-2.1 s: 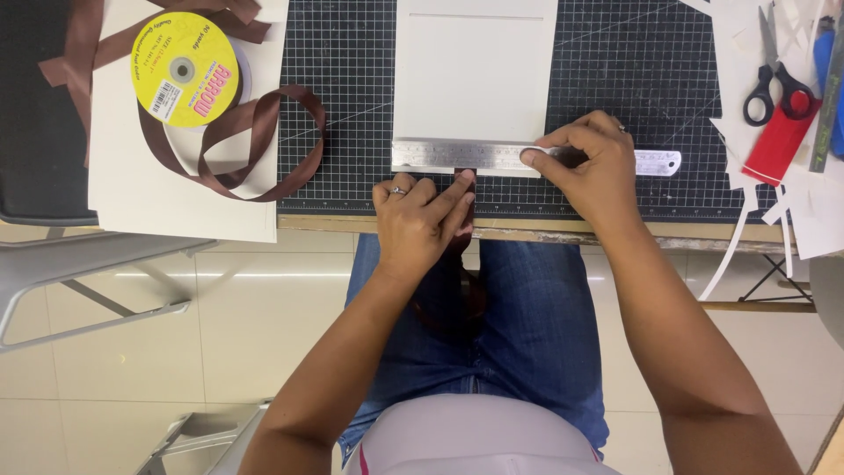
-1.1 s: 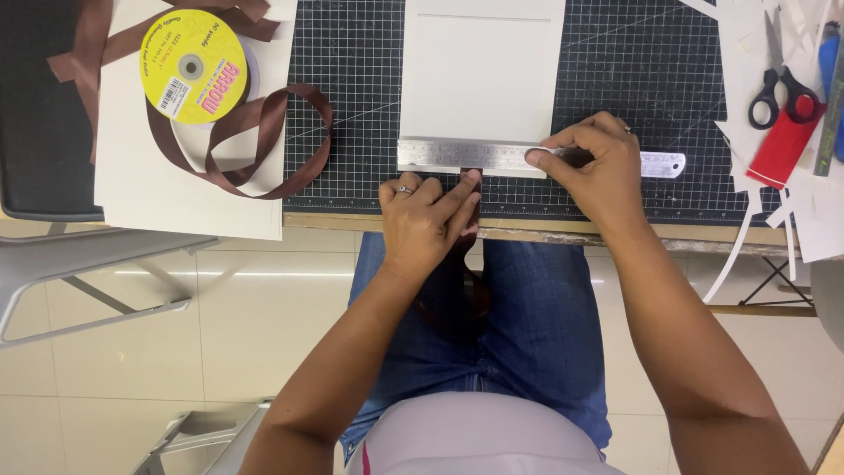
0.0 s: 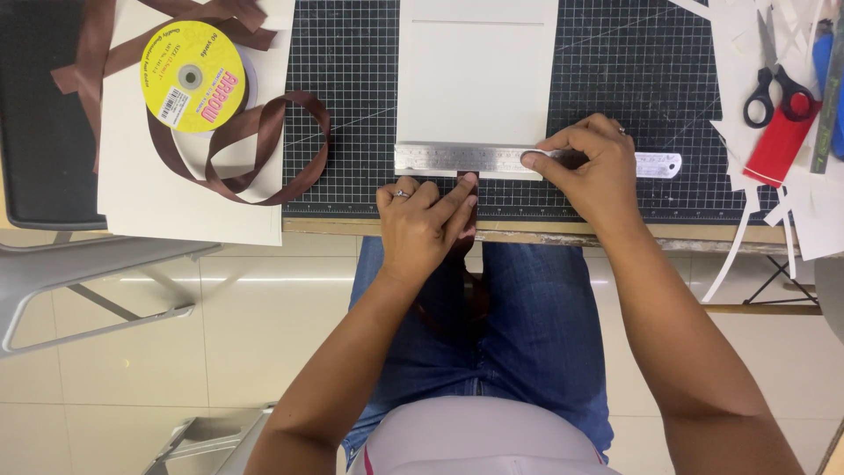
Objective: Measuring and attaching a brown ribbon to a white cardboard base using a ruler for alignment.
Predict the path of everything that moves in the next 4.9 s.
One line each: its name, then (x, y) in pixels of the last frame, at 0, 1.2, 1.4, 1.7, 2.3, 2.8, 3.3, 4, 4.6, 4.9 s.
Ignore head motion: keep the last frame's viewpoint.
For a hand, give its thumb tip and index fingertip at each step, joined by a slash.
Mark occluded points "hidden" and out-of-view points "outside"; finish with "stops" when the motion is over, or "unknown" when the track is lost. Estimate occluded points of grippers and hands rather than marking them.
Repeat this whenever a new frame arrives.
steel ruler: (537, 162) (623, 169) (626, 167) (622, 161) (536, 154) stops
right hand: (529, 159)/(540, 152) (618, 166)/(630, 150) (619, 163)/(632, 151) (618, 157)/(630, 142) (534, 149)/(540, 141) stops

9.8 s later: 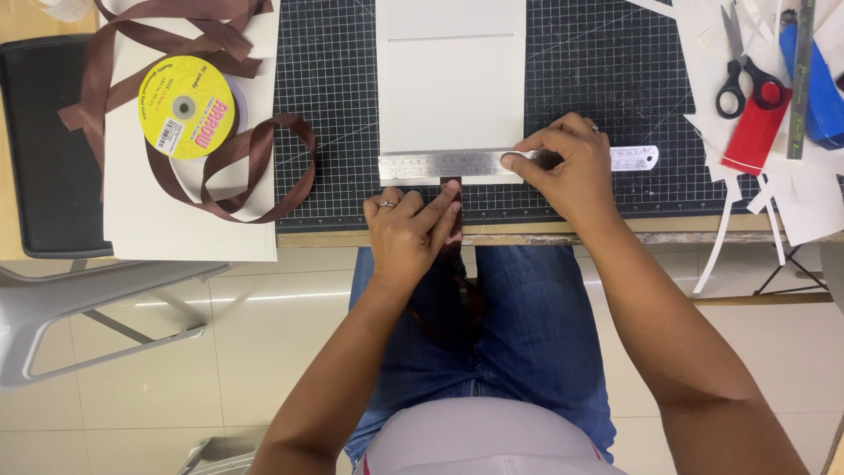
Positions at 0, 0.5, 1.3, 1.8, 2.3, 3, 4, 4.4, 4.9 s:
steel ruler: (518, 162) (599, 145) (606, 171) (603, 169) (605, 166) (603, 159) stops
right hand: (511, 159)/(517, 151) (596, 142)/(605, 134) (597, 170)/(609, 156) (594, 170)/(607, 154) (594, 176)/(609, 151) (592, 174)/(604, 143) (598, 179)/(604, 143) (595, 169)/(600, 143) (594, 166)/(597, 141)

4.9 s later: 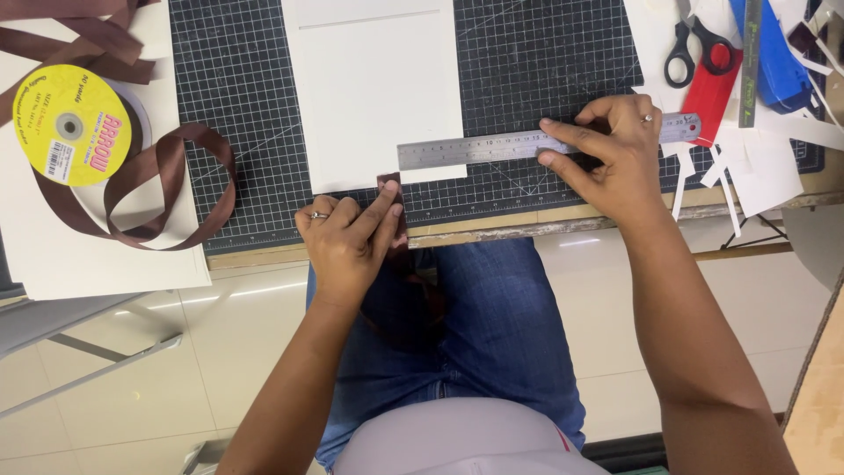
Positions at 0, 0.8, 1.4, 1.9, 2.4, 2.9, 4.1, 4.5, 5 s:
cut strip of brown ribbon: (401, 261) (400, 263) (400, 264) (401, 280) (450, 342) (540, 357) (549, 294) (546, 292) (538, 296)
left hand: (394, 205)/(394, 187) (395, 204)/(393, 188) (396, 205)/(385, 186) (397, 221)/(384, 225) (455, 343)/(450, 302) (531, 369)/(538, 364) (549, 307)/(566, 297) (546, 303)/(560, 300) (537, 306)/(548, 314)
right hand: (542, 153)/(543, 125) (545, 150)/(543, 124) (543, 155)/(546, 117) (492, 217)/(485, 202) (453, 331)/(431, 313) (556, 365)/(548, 345) outside outside outside

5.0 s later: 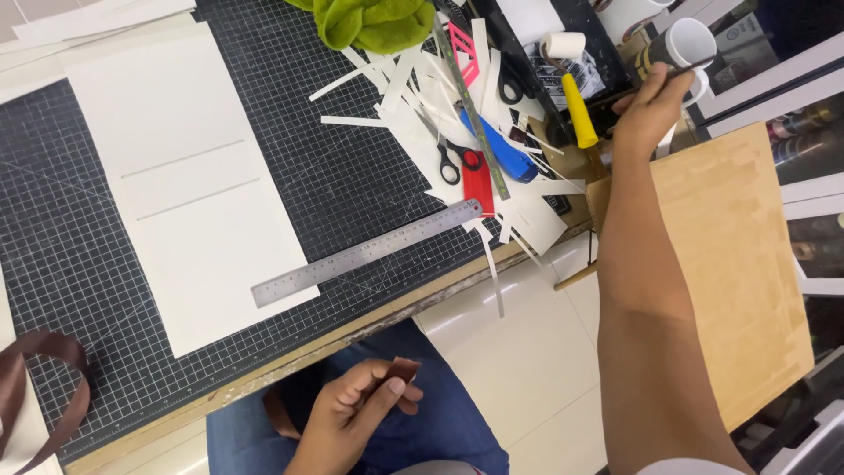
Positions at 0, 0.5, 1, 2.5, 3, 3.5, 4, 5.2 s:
cut strip of brown ribbon: (400, 375) (403, 371) (397, 371) (411, 367) (424, 370) (373, 361) (326, 394) (303, 409)
long dark glue brush: (655, 87) (632, 32) (559, 7) (582, 30) (584, 38) (651, 116) (559, 427) (439, 435)
left hand: (399, 384)/(413, 387) (402, 384)/(417, 367) (399, 379)/(411, 366) (414, 380)/(431, 382) (423, 383)/(441, 387) (376, 385)/(387, 352) (332, 413)/(330, 361) (309, 424)/(303, 376)
right hand: (665, 66)/(656, 80) (643, 16)/(635, 18) (548, 4)/(552, 13) (562, 24)/(574, 52) (562, 38)/(575, 61) (634, 102)/(628, 115) (469, 396)/(487, 398) (337, 418)/(361, 430)

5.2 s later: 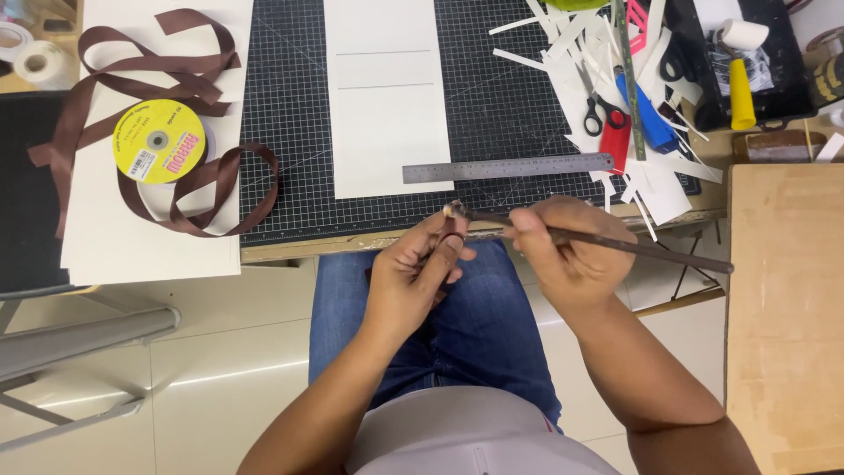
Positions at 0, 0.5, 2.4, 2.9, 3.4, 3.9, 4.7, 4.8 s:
cut strip of brown ribbon: (452, 231) (454, 233) (464, 230) (497, 278) (419, 280) (393, 223) stops
left hand: (457, 240)/(457, 209) (457, 242)/(463, 219) (466, 241)/(451, 194) (487, 303)/(454, 206) (404, 277)/(373, 219) (367, 215)/(348, 178) (382, 206)/(369, 165) (382, 206)/(370, 165)
right hand: (509, 208)/(523, 225) (530, 206)/(537, 226) outside (493, 289)/(468, 253) (436, 275)/(436, 268) (398, 206)/(403, 214) stops

